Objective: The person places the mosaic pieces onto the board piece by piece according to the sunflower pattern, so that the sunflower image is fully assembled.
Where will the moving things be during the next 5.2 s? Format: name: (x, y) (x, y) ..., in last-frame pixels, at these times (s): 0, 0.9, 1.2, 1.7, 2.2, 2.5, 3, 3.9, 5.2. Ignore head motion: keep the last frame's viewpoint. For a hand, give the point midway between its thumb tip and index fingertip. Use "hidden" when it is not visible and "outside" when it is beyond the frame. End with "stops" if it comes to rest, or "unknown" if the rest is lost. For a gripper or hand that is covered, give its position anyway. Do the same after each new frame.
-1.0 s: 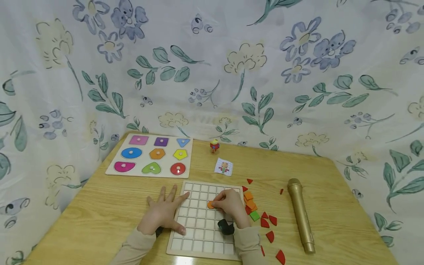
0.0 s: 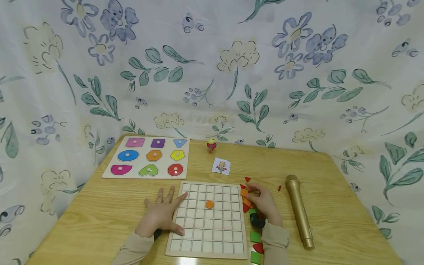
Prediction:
orange square mosaic piece: (244, 193) (211, 195) stops
orange square mosaic piece: (246, 199) (246, 199) (246, 199) (246, 198) (246, 198) (246, 197) (247, 190) (217, 204) (218, 204)
orange square mosaic piece: (247, 202) (247, 202) (247, 202) (247, 202) (247, 202) (246, 199) (245, 192) stops
right hand: (243, 191) (208, 192) (204, 193) (232, 186) (242, 197) (243, 198) (245, 190) (214, 201) (245, 190)

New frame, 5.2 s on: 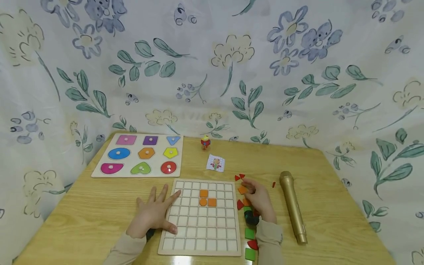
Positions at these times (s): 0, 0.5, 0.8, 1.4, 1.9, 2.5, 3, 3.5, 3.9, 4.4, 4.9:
orange square mosaic piece: (242, 190) (243, 190) (241, 193) (211, 193) (194, 202) stops
orange square mosaic piece: (246, 202) (246, 202) (246, 202) (246, 202) (246, 202) (246, 202) (246, 202) (248, 201) (246, 195) (232, 196) (206, 211)
right hand: (240, 188) (239, 189) (237, 190) (207, 189) (187, 199) (225, 185) (243, 199) (241, 200) (243, 194) (230, 195) (204, 209)

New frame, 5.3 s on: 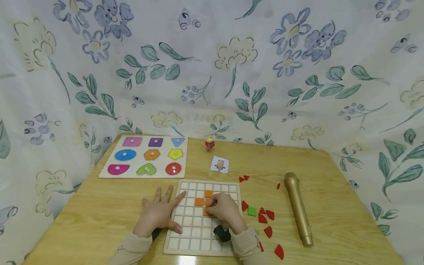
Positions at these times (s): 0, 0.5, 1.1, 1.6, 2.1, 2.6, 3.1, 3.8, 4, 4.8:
green square mosaic piece: (252, 211) (252, 211) (252, 211) (253, 208) (227, 213) (214, 216) (206, 221) stops
right hand: (203, 211) (217, 203) (249, 206) (249, 207) (224, 211) (208, 215) (203, 218) (246, 205) (255, 213) (250, 227)

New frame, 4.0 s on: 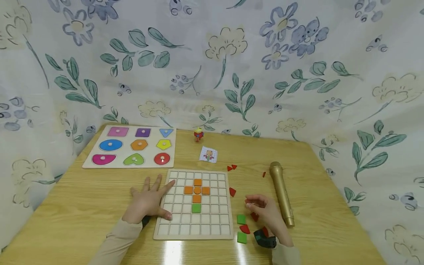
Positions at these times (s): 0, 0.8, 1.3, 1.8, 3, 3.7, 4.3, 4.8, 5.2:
green square mosaic piece: (241, 219) (241, 213) (238, 207) (203, 211) (196, 218) stops
green square mosaic piece: (242, 238) (242, 238) (242, 238) (242, 238) (242, 238) (243, 237) (239, 229) (194, 231) (195, 231)
right hand: (242, 200) (238, 213) (236, 205) (202, 210) (221, 207) (237, 235) (235, 228) (191, 228) (192, 226)

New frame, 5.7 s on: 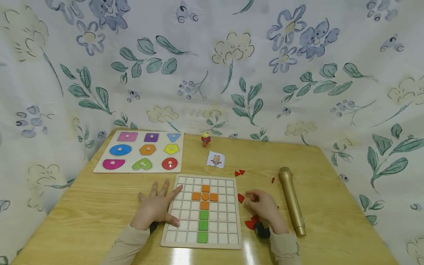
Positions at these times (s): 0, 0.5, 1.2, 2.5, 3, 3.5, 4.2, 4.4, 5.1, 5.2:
red quarter-circle mosaic piece: (240, 198) (242, 196) (221, 210) (214, 213) stops
red quarter-circle mosaic piece: (259, 205) (259, 205) (259, 205) (251, 190) (250, 191) (235, 205) (223, 213) stops
red quarter-circle mosaic piece: (274, 208) (274, 208) (274, 208) (274, 208) (274, 208) (274, 208) (274, 208) (272, 206) (264, 199) (257, 198)
small red triangle mosaic piece: (269, 206) (269, 206) (269, 206) (269, 206) (269, 206) (269, 206) (269, 206) (266, 206) (258, 204) (252, 201)
right hand: (241, 199) (239, 197) (219, 208) (247, 192) (247, 194) (232, 204) (221, 210) (239, 200) (255, 202) (250, 200)

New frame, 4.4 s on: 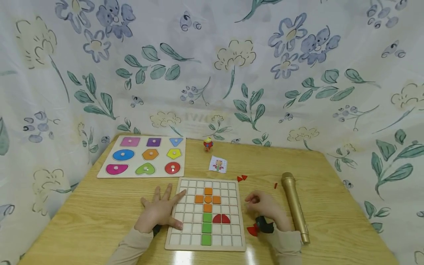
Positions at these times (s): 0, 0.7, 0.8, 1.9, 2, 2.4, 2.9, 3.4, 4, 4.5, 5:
red quarter-circle mosaic piece: (275, 212) (266, 205) (260, 203) (256, 206) (255, 207) (255, 206) (252, 199) (228, 218) (215, 228) stops
small red triangle mosaic piece: (269, 211) (261, 209) (254, 207) (250, 208) stops
right hand: (242, 206) (258, 208) (252, 205) (250, 208) (252, 209) (251, 209) (245, 202) (224, 217) (210, 226) (215, 223) (252, 223)

